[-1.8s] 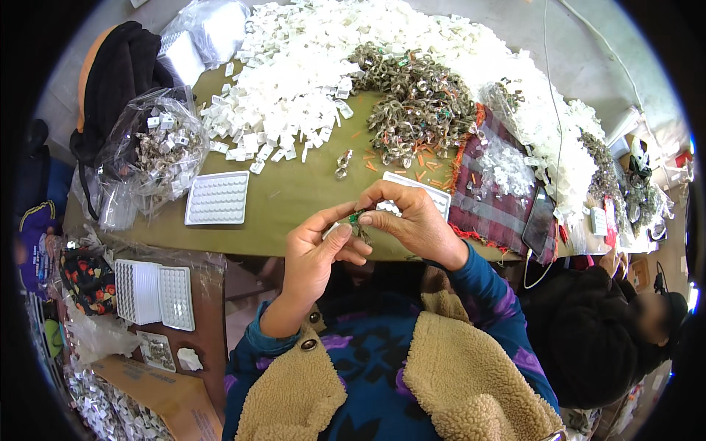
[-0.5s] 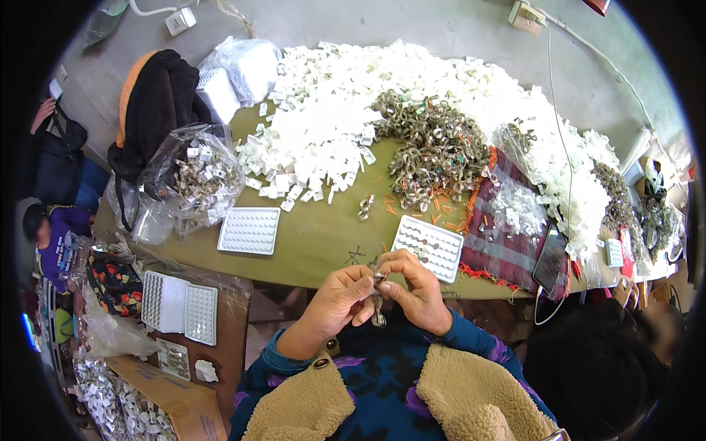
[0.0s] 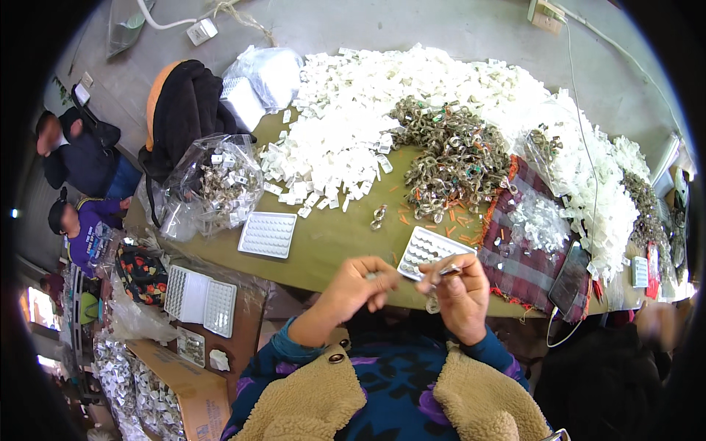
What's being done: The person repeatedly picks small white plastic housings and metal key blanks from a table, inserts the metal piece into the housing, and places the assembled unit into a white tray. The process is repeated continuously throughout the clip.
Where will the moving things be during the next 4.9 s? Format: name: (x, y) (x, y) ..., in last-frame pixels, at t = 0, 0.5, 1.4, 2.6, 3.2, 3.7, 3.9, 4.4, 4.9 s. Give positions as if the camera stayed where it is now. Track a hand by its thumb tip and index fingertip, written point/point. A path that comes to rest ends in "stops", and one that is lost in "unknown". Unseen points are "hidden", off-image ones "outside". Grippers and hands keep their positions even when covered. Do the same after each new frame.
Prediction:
small white battery tester block: (372, 276) hidden hidden (364, 284) (358, 290) (357, 291) (354, 296) (358, 298) (359, 307)
coiled wire with green circuit board: (436, 291) (448, 311) hidden (394, 300) (386, 285) (383, 283) (414, 311) (419, 313) (412, 313)
white hinged plastic housing: hidden hidden hidden (386, 267) (378, 274) (369, 279) (370, 290) (370, 289) (373, 298)
left hand: (391, 272)/(390, 279) (352, 211)/(346, 210) (341, 187)/(339, 194) (380, 280)/(385, 271) (374, 285)/(379, 274) (378, 288)/(380, 277) (380, 295)/(372, 284) (378, 295)/(374, 288) (385, 304)/(374, 294)
right hand: (446, 281)/(445, 271) (439, 294)/(439, 288) (418, 291)/(418, 289) (396, 287)/(396, 282) (390, 289)/(392, 280) (389, 296)/(383, 283) (395, 302)/(396, 292) (400, 308)/(402, 305) (395, 309)/(402, 309)

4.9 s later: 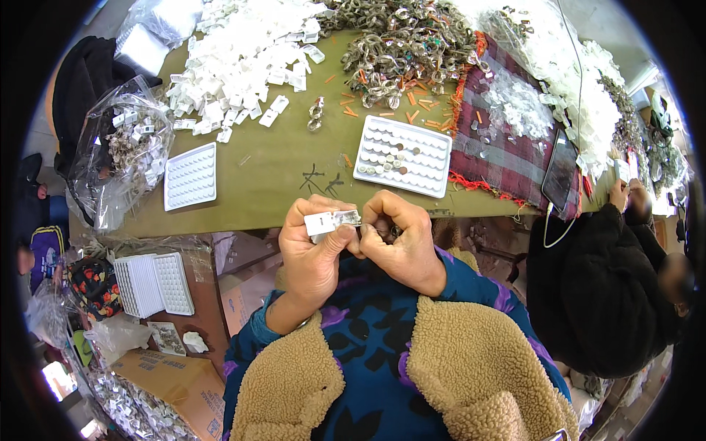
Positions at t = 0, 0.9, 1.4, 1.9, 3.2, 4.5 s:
small white battery tester block: (316, 238) (317, 236) (318, 239) (340, 234) (343, 211) (342, 222)
coiled wire with green circuit board: (386, 229) (390, 232) (386, 225) (373, 239) (390, 222) (389, 241)
white hinged plastic housing: (331, 222) (332, 219) (333, 223) (361, 211) (362, 193) (361, 209)
left hand: (348, 226)/(331, 216) (349, 223)/(334, 215) (344, 229)/(340, 215) (362, 227)/(367, 217) (356, 205)/(366, 195) (363, 217)/(371, 209)
right hand: (363, 228)/(372, 226) (367, 226)/(371, 224) (364, 227)/(365, 228) (379, 229)/(372, 222) (409, 168)/(409, 161) (406, 178)/(409, 168)

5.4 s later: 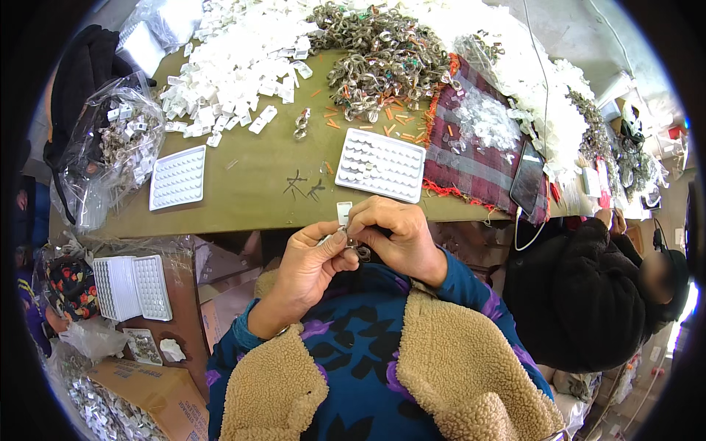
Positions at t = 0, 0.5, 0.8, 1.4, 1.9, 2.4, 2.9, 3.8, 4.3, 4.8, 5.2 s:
small white battery tester block: (325, 239) (298, 232) (313, 241) hidden hidden hidden (309, 243) (299, 229) (266, 215) (284, 218) (308, 222)
coiled wire with green circuit board: (362, 251) (355, 256) (351, 258) (366, 251) (377, 246) hidden hidden hidden hidden hidden hidden
white hinged plastic housing: (344, 217) (311, 207) (331, 226) (345, 240) (363, 232) (355, 232) (337, 236) (323, 222) hidden hidden hidden
coiled wire with green circuit board: (301, 123) (301, 123) (301, 123) (301, 123) (301, 123) (301, 123) (301, 123) (301, 123) (303, 121) (299, 206) (324, 214)
left hand: (336, 232)/(350, 225) (313, 218)/(323, 214) (330, 238)/(337, 235) (325, 227)/(338, 234) (355, 223)/(364, 220) (339, 226)/(355, 216) (325, 232)/(338, 221) (315, 218)/(325, 209) (259, 188)/(274, 188) (301, 211)/(305, 218) (329, 220)/(329, 231)
right hand: (354, 234)/(353, 228) (342, 245)/(321, 215) (333, 217)/(335, 216) (357, 261)/(361, 242) (457, 177)/(451, 167) (388, 223)/(388, 217) (351, 236)/(352, 227) (335, 219)/(329, 209) (315, 119)/(310, 117) (328, 205)/(318, 185) (349, 211)/(343, 203)

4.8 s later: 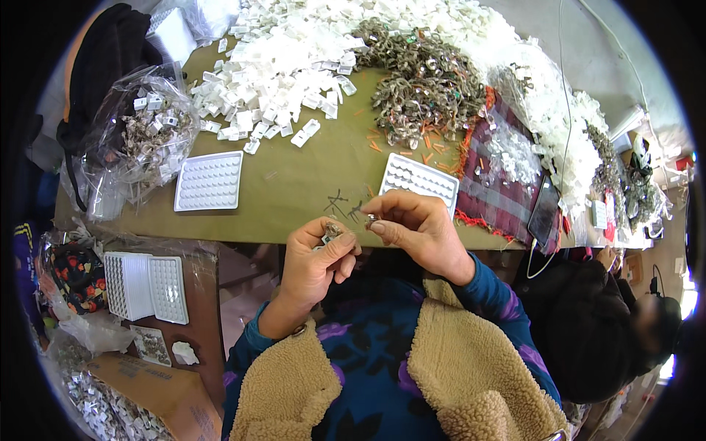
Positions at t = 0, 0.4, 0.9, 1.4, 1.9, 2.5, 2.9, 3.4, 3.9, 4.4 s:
small white battery tester block: (328, 237) (352, 243) (360, 242) (343, 221) (327, 202) (346, 242) (345, 245) (344, 252) (344, 255) (344, 259)
coiled wire with green circuit board: (344, 227) (368, 237) (386, 247) (391, 248) (368, 257) (384, 239) (377, 246) (370, 243) (389, 255) (380, 252)
white hinged plastic housing: (306, 132) (306, 132) (306, 132) (334, 165) (368, 205) (370, 228) (368, 236) (362, 240) (376, 256) (362, 247)
left hand: (346, 233)/(347, 239) (372, 243)/(370, 253) (377, 242)/(372, 244) (328, 143)/(325, 128) (348, 191)/(349, 191) (368, 242)/(367, 230) (365, 246)/(364, 238) (374, 252)/(366, 241) (386, 263)/(370, 250) (361, 255)/(362, 244)
right hand: (372, 229)/(363, 209) (392, 237)/(385, 228) (391, 254)/(389, 244) (395, 252)/(391, 244) (373, 260)/(370, 252) (388, 246)/(385, 240) (380, 255)/(378, 247) (393, 260)/(380, 246) (391, 264)/(397, 256) (377, 267)/(374, 264)

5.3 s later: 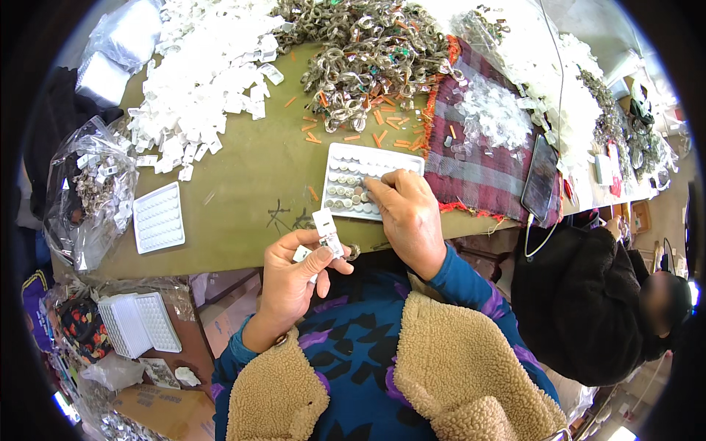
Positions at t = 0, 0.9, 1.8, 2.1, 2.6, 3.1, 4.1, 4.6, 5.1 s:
small white battery tester block: (302, 256) (309, 262) (312, 275) (309, 273) (288, 258) (299, 252) (285, 283) (302, 278) (320, 273)
coiled wire with green circuit board: (351, 251) (343, 259) (350, 270) (352, 273) (341, 253) (351, 242) (331, 284) (345, 284) (361, 284)
white hinged plastic housing: (328, 233) (332, 234) (337, 249) (334, 251) (306, 243) (316, 229) (305, 269) (326, 270) (350, 270)
left hand: (324, 248)/(329, 235) (327, 253)/(334, 241) (330, 267)/(338, 254) (325, 266)/(335, 253) (309, 251)/(317, 239) (312, 240)/(325, 226) (306, 278)/(311, 271) (279, 264)/(293, 260) (334, 272)/(346, 261)
right hand: (378, 198)/(374, 183) (355, 257)/(346, 246) (357, 279)/(339, 268) (349, 263)/(340, 241) (385, 198)/(383, 170) (373, 210)/(367, 194) (297, 253)/(299, 243) (319, 300)/(309, 282) (356, 271)/(344, 255)

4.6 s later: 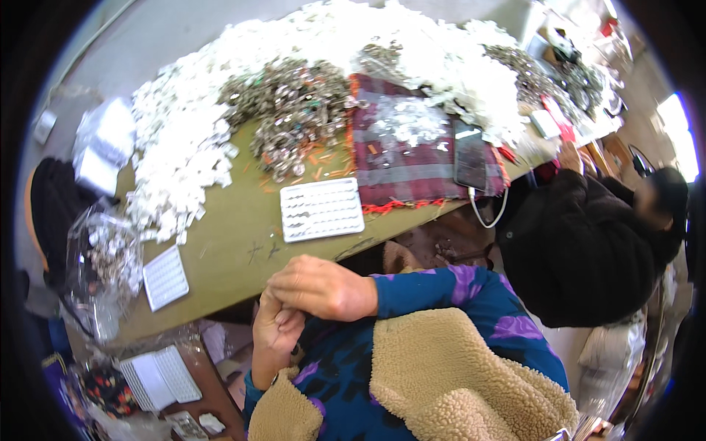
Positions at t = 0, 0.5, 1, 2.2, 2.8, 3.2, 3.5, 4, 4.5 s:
small white battery tester block: (281, 294) (293, 285) (284, 289) (294, 279) (290, 298) (294, 288) (188, 283) hidden hidden
coiled wire with green circuit board: (316, 291) (327, 286) hidden (328, 267) hidden hidden hidden hidden hidden
white hinged plastic housing: (298, 283) (315, 277) (300, 282) (315, 272) (317, 278) (318, 282) (198, 255) hidden hidden
left hand: (264, 292)/(276, 288) (301, 279)/(313, 273) (285, 282)/(300, 280) (301, 269)/(313, 259) (307, 289)/(315, 284) (312, 278)/(315, 273) (204, 267)/(192, 252) (201, 209)/(192, 212) (209, 222)/(203, 218)
right hand: (297, 308)/(282, 290) (319, 275)/(306, 265) (315, 297)/(301, 280) (349, 234)/(343, 229) (331, 296)/(291, 286) (324, 274)/(324, 272) (333, 255)/(325, 248) (336, 263)/(329, 259) (312, 267)/(305, 264)

